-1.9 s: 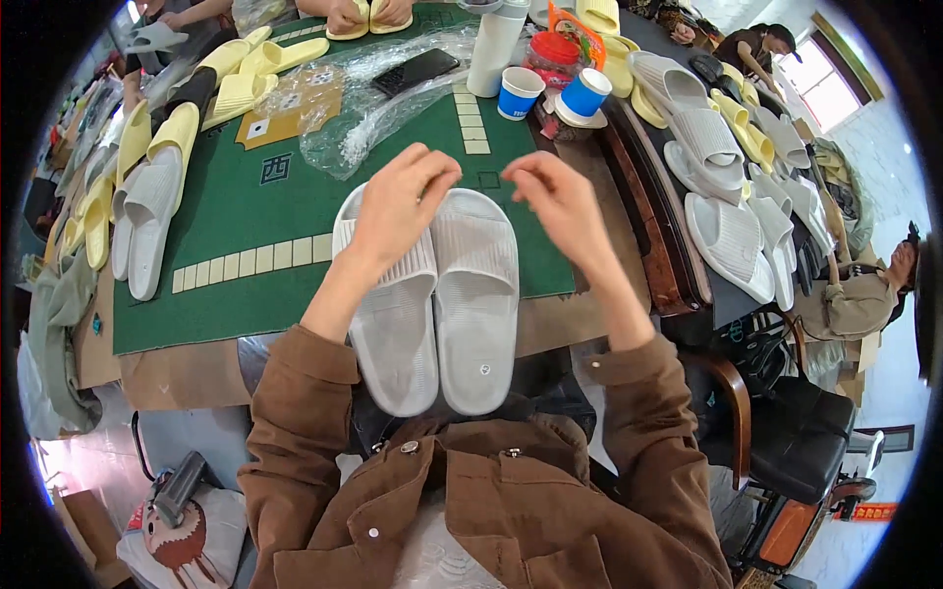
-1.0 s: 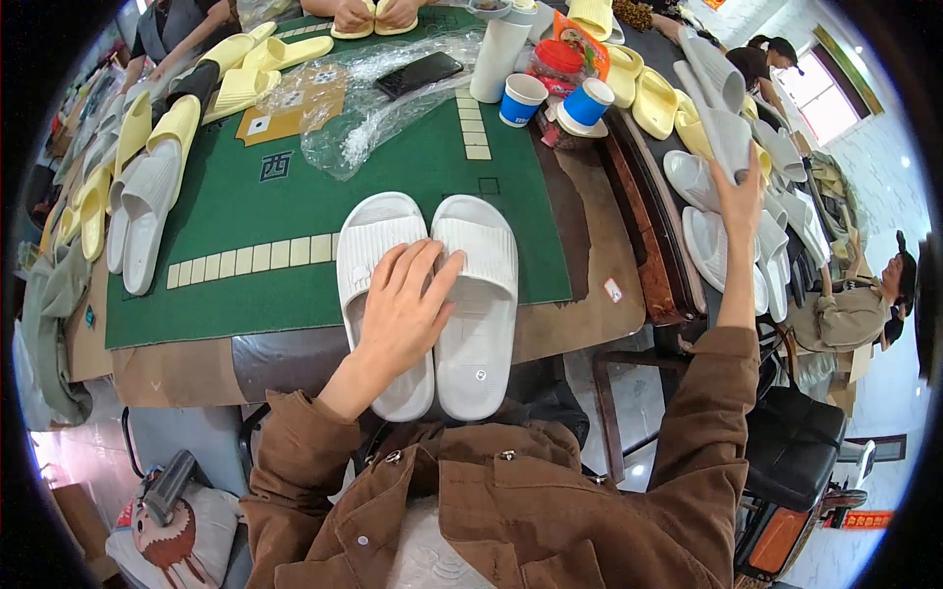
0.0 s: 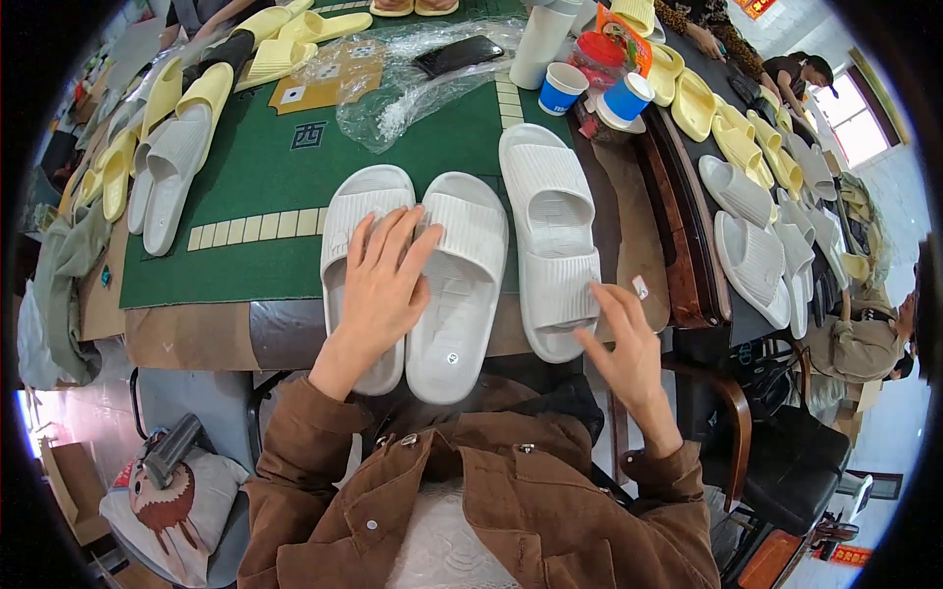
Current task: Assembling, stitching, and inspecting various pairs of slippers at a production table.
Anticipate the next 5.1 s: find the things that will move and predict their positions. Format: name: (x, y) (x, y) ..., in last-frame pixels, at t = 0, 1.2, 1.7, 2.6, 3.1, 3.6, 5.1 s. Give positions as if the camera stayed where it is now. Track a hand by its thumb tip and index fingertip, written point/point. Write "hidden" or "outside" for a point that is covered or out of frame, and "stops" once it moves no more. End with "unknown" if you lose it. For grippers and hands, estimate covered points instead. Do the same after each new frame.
tied pair of light grey slippers: (415, 283) (423, 282) (423, 282) (415, 282) (422, 275) (366, 272) (150, 180)
light grey ribbed slipper: (558, 280) hidden (536, 296) (539, 296) (534, 298) (538, 296) (546, 296)

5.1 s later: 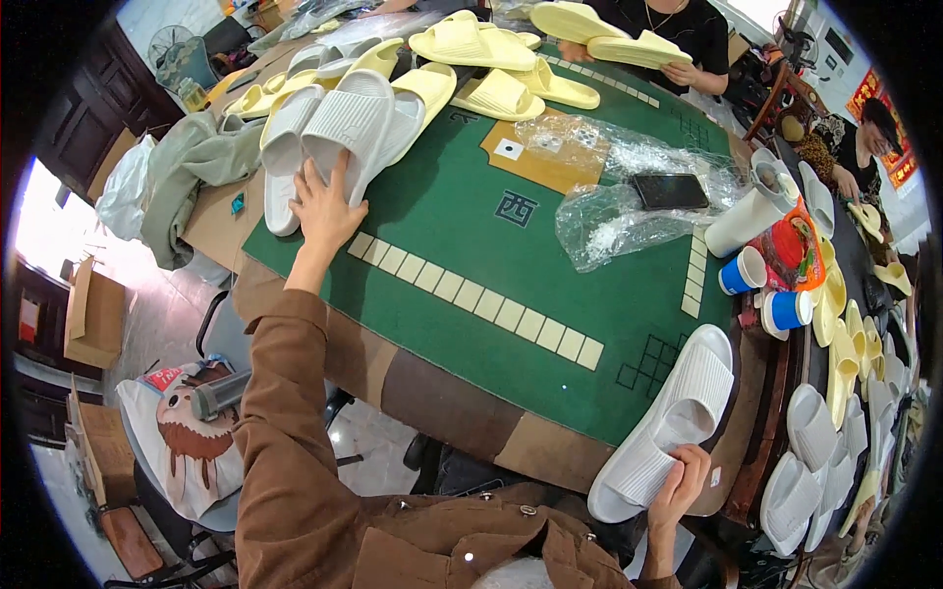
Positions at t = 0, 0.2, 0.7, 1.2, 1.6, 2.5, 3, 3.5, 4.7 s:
tied pair of light grey slippers: (327, 147) (330, 132) (323, 109) (322, 137) stops
light grey ribbed slipper: (648, 459) (646, 459) (643, 460) (627, 441) (604, 421) (564, 387) (571, 389) (584, 393) (594, 407)
light grey ribbed slipper with size sticker: (690, 401) (690, 399) (694, 397) (696, 413) (679, 408) (632, 428) (652, 441) stops
thin clear plastic tie: hidden hidden hidden hidden hidden hidden hidden (587, 240) (535, 502)
left hand: (363, 207)/(345, 152) (355, 186)/(343, 134) (348, 155)/(332, 112) (551, 374)/(585, 332) (603, 487)/(652, 455) (554, 377)/(595, 346) (610, 425)/(644, 390) (618, 437)/(641, 407) (556, 439)/(583, 424)
right hand: (680, 462)/(676, 458) (678, 467)/(674, 460) (671, 464)/(670, 457) (694, 418)/(735, 394) (697, 396)/(727, 357) (653, 403)/(671, 352) (649, 303)/(644, 282) (590, 235)/(590, 232) (540, 513)/(531, 513)

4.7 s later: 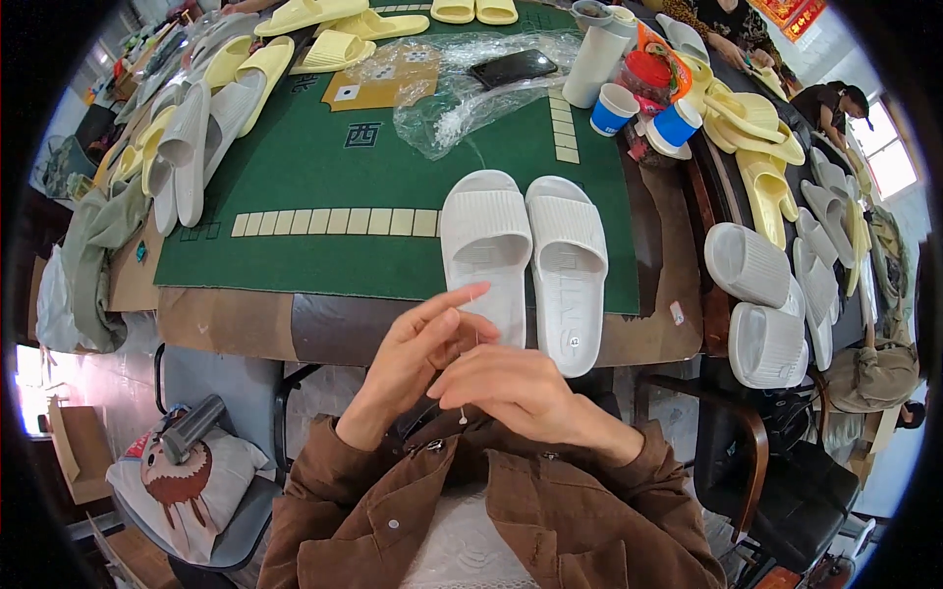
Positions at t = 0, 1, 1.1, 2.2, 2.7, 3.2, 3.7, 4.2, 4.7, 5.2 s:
thin clear plastic tie: (460, 386) (528, 386) (526, 396) (526, 321) hidden hidden hidden hidden hidden hidden
left hand: (452, 308)/(484, 290) (426, 310)/(436, 296) (439, 324)/(451, 309) (494, 321)/(490, 318) (522, 286)/(503, 253) (556, 295)/(518, 248) (544, 280)/(515, 234) (548, 284)/(513, 258) (545, 266)/(519, 248) (547, 263)/(517, 245)
right hand: (471, 395)/(451, 394) (670, 347)/(667, 340) (667, 335)/(667, 326) (546, 274)/(560, 244) (548, 243)/(548, 256) (554, 216)/(542, 236) (541, 234)/(532, 265) (540, 229)/(535, 268) (534, 244)/(533, 257) (556, 191)/(563, 195)

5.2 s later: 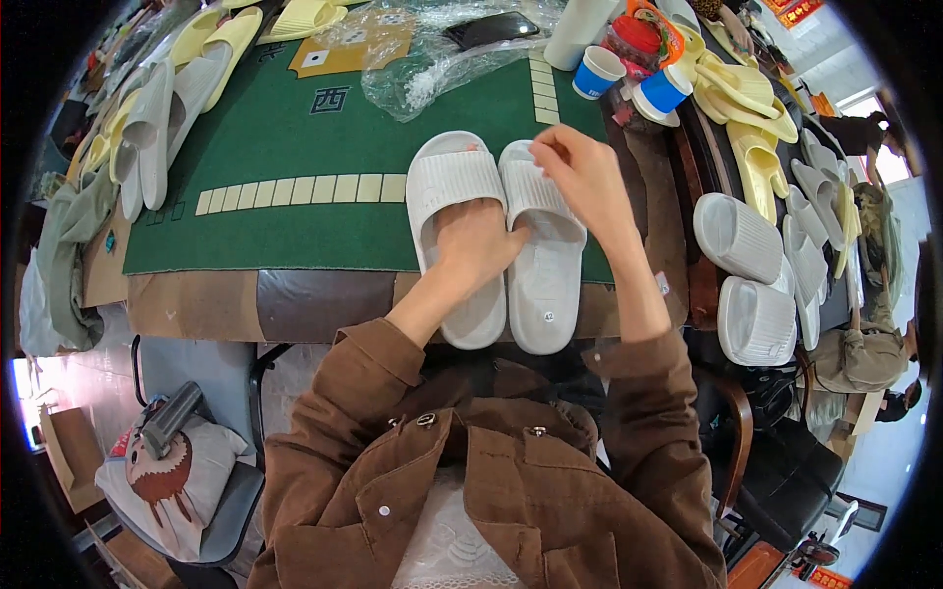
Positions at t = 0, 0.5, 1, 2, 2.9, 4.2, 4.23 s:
left hand: (523, 229)/(490, 210) (521, 222)/(488, 192) (521, 224)/(488, 201) (503, 127)/(497, 130) (487, 125)/(488, 128) stops
right hand: (532, 152)/(539, 157) (496, 149)/(511, 147) (477, 146)/(486, 152) (508, 115)/(507, 121) (511, 119)/(503, 115) (500, 127)/(501, 129) (501, 127)/(502, 128)

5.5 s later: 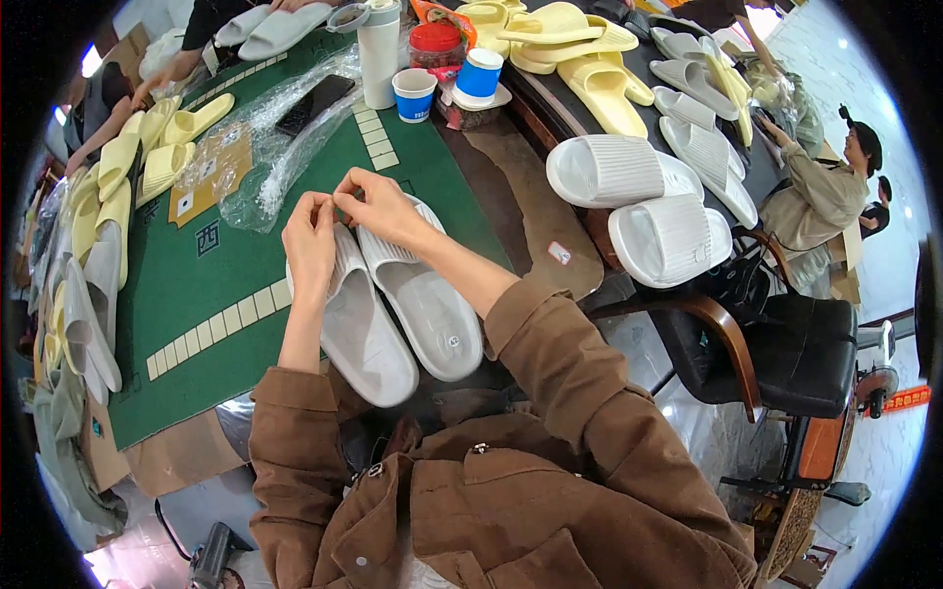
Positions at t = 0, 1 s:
left hand: (325, 204)/(328, 207) (389, 265)/(363, 206)
right hand: (336, 204)/(337, 191) (648, 208)/(638, 175)

